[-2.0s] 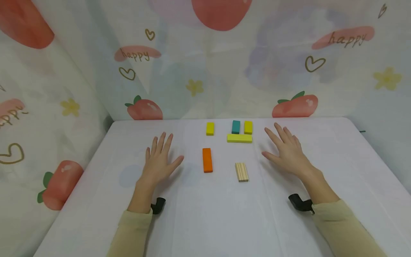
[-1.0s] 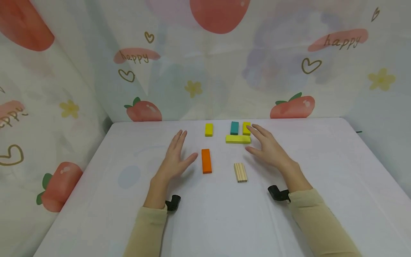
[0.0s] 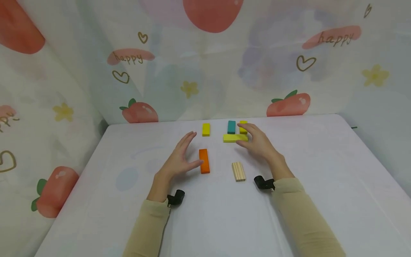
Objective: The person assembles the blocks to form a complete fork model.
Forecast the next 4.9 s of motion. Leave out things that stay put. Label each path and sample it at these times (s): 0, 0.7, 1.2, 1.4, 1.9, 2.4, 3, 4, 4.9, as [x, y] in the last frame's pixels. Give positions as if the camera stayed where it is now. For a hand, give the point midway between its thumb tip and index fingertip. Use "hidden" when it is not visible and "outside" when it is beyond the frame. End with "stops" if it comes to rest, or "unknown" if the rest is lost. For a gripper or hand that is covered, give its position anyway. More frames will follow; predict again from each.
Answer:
long orange block: [204, 161] [204, 161] [204, 161] [204, 161] [204, 161] [204, 161] [203, 161] [207, 160] [214, 160]
long yellow block: [236, 138] [236, 138] [236, 138] [236, 138] [235, 138] [235, 139] [235, 139] [231, 138] [226, 139]
left hand: [208, 146] [209, 152] [211, 157] [211, 158] [211, 159] [211, 161] [212, 161] [216, 159] [222, 159]
right hand: [245, 133] [243, 135] [246, 137] [247, 137] [245, 139] [247, 138] [246, 138] [244, 138] [237, 139]

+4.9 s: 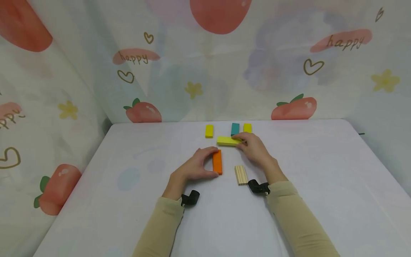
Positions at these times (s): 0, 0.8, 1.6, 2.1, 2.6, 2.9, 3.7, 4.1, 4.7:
left hand: [226, 162] [231, 162] [232, 163] stops

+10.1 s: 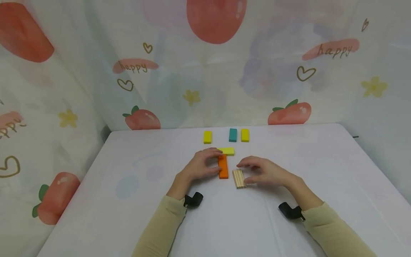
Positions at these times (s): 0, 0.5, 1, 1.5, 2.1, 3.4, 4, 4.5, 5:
striped natural wood block: [239, 178] [239, 178] [239, 179] [239, 178] [239, 177] [232, 184] [229, 189] stops
right hand: [247, 174] [247, 179] [246, 180] [246, 179] [247, 178] [240, 185] [237, 190] [236, 192] [235, 193]

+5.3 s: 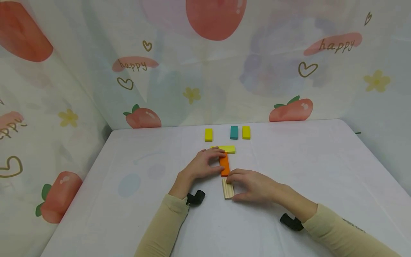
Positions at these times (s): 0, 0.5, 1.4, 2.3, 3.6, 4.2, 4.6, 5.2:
right hand: [237, 191] [237, 191] [236, 188] [235, 187] [235, 187] [235, 187] [237, 175] [244, 150]

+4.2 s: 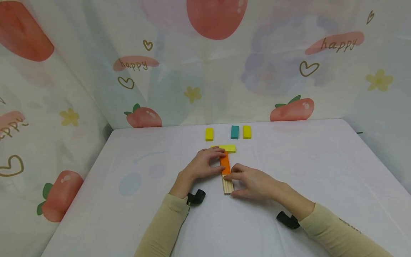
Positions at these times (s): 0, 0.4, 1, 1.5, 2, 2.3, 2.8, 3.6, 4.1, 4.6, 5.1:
right hand: [235, 187] [237, 174] [245, 150] [249, 135] [252, 131] [252, 132] [252, 133] [254, 133] [254, 133] [253, 135] [251, 138]

